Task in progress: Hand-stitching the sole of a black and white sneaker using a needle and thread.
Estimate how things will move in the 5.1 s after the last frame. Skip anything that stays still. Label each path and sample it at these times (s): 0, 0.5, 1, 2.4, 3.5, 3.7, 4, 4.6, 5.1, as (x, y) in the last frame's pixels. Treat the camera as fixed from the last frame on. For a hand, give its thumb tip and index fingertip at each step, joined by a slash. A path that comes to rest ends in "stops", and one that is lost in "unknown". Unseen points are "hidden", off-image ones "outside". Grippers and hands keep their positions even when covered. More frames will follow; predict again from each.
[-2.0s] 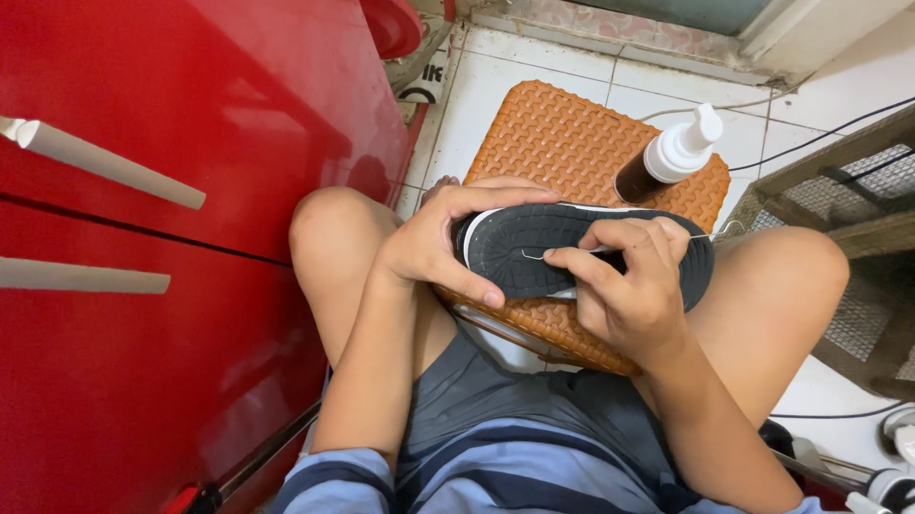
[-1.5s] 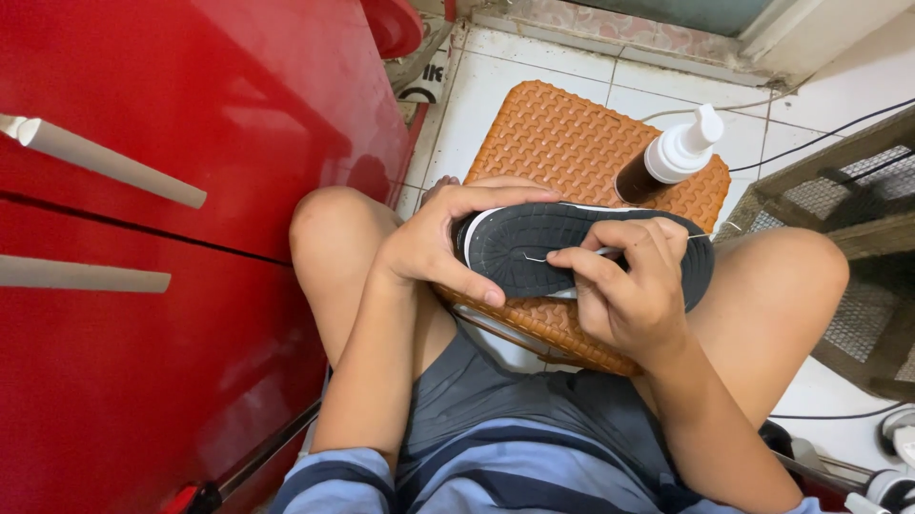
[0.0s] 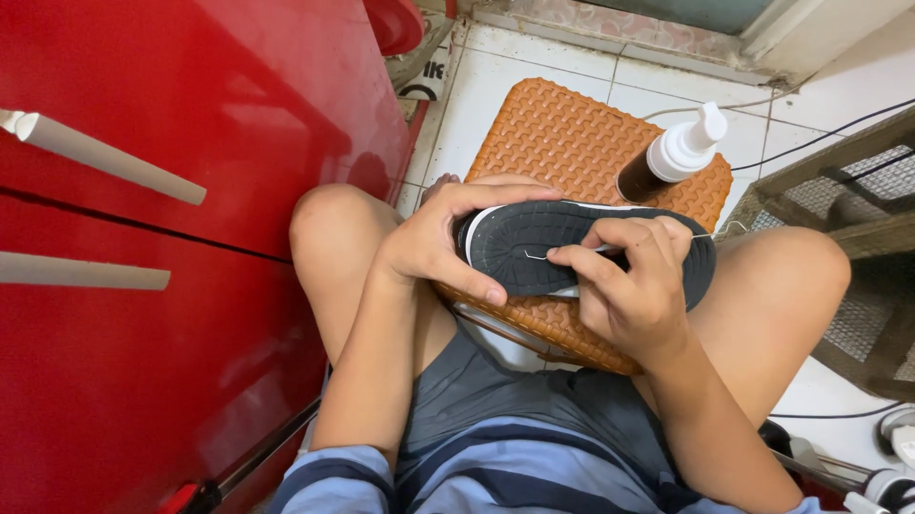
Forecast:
left hand: (503, 310)/(553, 187) (505, 311)/(552, 189) (552, 267)/(550, 247) (511, 184)/(512, 183) stops

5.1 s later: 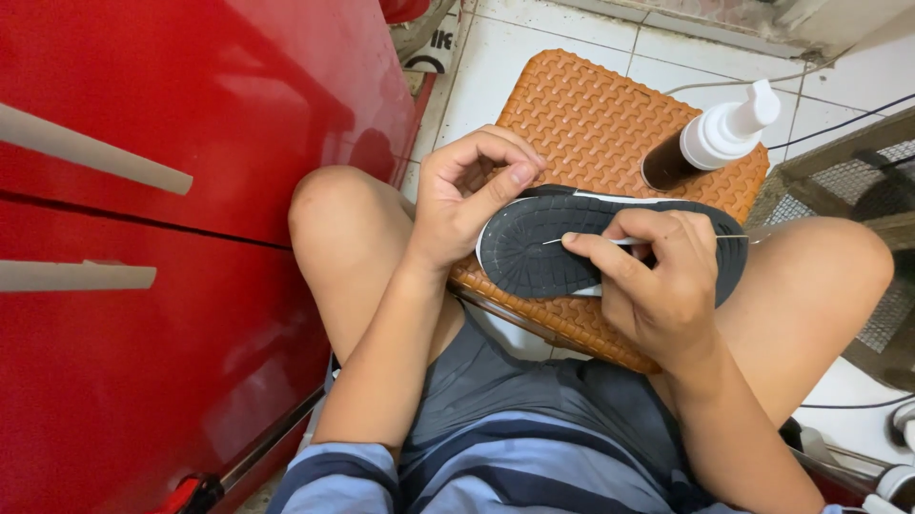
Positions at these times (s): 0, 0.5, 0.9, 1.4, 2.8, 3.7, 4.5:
left hand: (532, 167)/(533, 169) (532, 189)/(539, 165) (546, 207)/(540, 213) (533, 187)/(546, 183) stops
right hand: (616, 239)/(572, 234) (627, 227)/(588, 228) (627, 226)/(597, 225) (620, 239)/(569, 239) stops

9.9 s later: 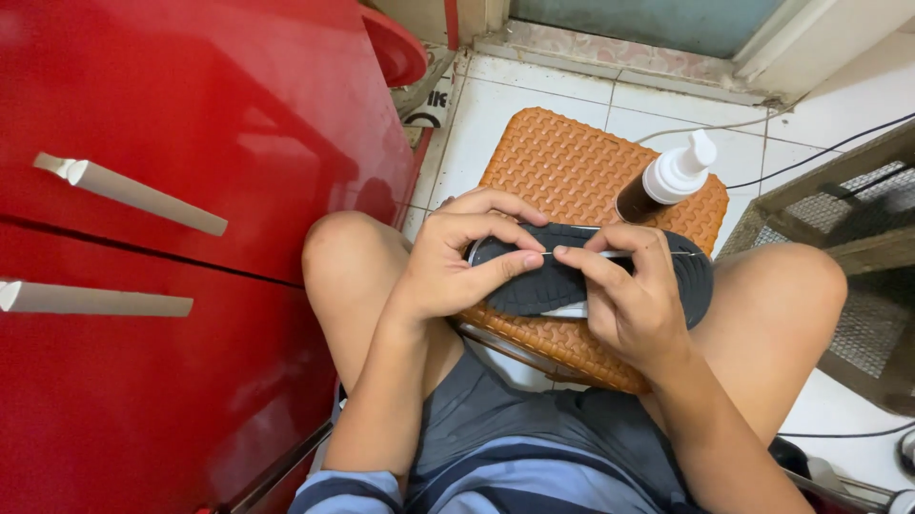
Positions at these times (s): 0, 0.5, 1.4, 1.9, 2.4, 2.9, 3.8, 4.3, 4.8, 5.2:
black and white sneaker: (588, 271) (587, 271) (597, 276) (596, 275) (595, 274) (596, 275) (594, 274) (592, 277) (573, 268) (528, 300)
thin metal hooked needle tool: (622, 254) (628, 249) (627, 247) (626, 247) (627, 248) (627, 248) (625, 246) (628, 249) (655, 255) (607, 307)
left hand: (544, 261)/(539, 251) (490, 200)/(503, 229) (523, 245)/(534, 226) (522, 242)/(533, 224) (522, 243)/(534, 225) (523, 243)/(534, 225) (524, 242)/(535, 224) (506, 330)/(543, 209) (504, 320)/(522, 212) (440, 232)/(472, 162)
right hand: (592, 254)/(560, 250) (603, 243)/(576, 234) (596, 247)/(569, 237) (597, 246)/(569, 237) (596, 246)/(569, 236) (596, 246)/(570, 236) (595, 245)/(569, 237) (597, 247)/(572, 236) (569, 302)/(626, 212) (533, 370)/(574, 249)

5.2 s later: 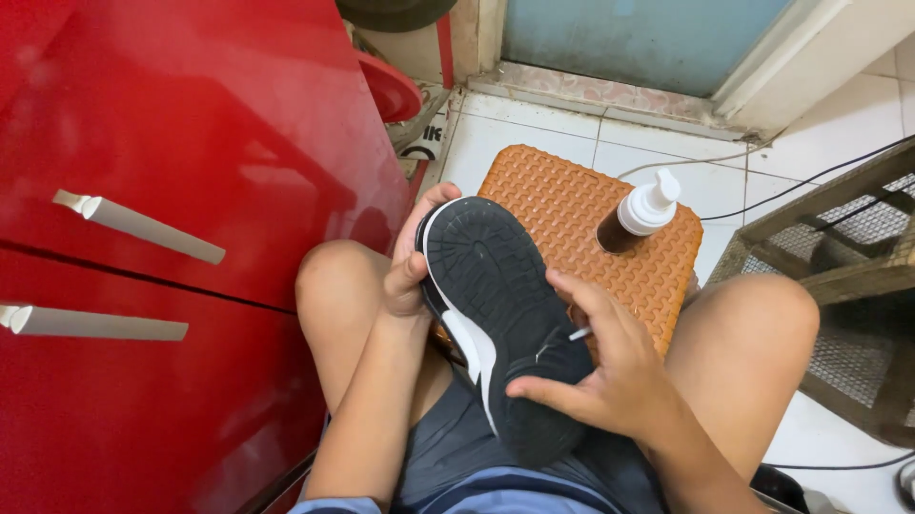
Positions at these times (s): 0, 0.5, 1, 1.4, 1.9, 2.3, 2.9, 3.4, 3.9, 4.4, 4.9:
black and white sneaker: (508, 326) (490, 413) (484, 430) (490, 428) (483, 427) (483, 432) (477, 435) stops
thin metal hooked needle tool: (583, 333) (642, 327) (624, 301) (611, 321) (597, 328) (597, 328) (572, 371) (567, 371) (568, 368) (568, 369) (560, 361)
left hand: (423, 261)/(456, 197) (472, 304)/(523, 285) (471, 310)/(500, 312) (478, 301)/(505, 310) (462, 294)/(496, 309) (465, 294)/(498, 310) (463, 293)/(496, 308) (465, 298)/(498, 310) (464, 298)/(497, 310) (465, 296)/(498, 309) (466, 289)/(497, 305)
right hand: (514, 394)/(551, 277) (610, 355)/(602, 354) (561, 330)/(571, 323) (534, 361)/(554, 354) (532, 380)/(548, 370) (538, 389)/(545, 376) (522, 413)/(522, 399) (519, 410)/(521, 402) (515, 409)/(524, 403) (515, 409)/(525, 404) (524, 410)/(524, 376)

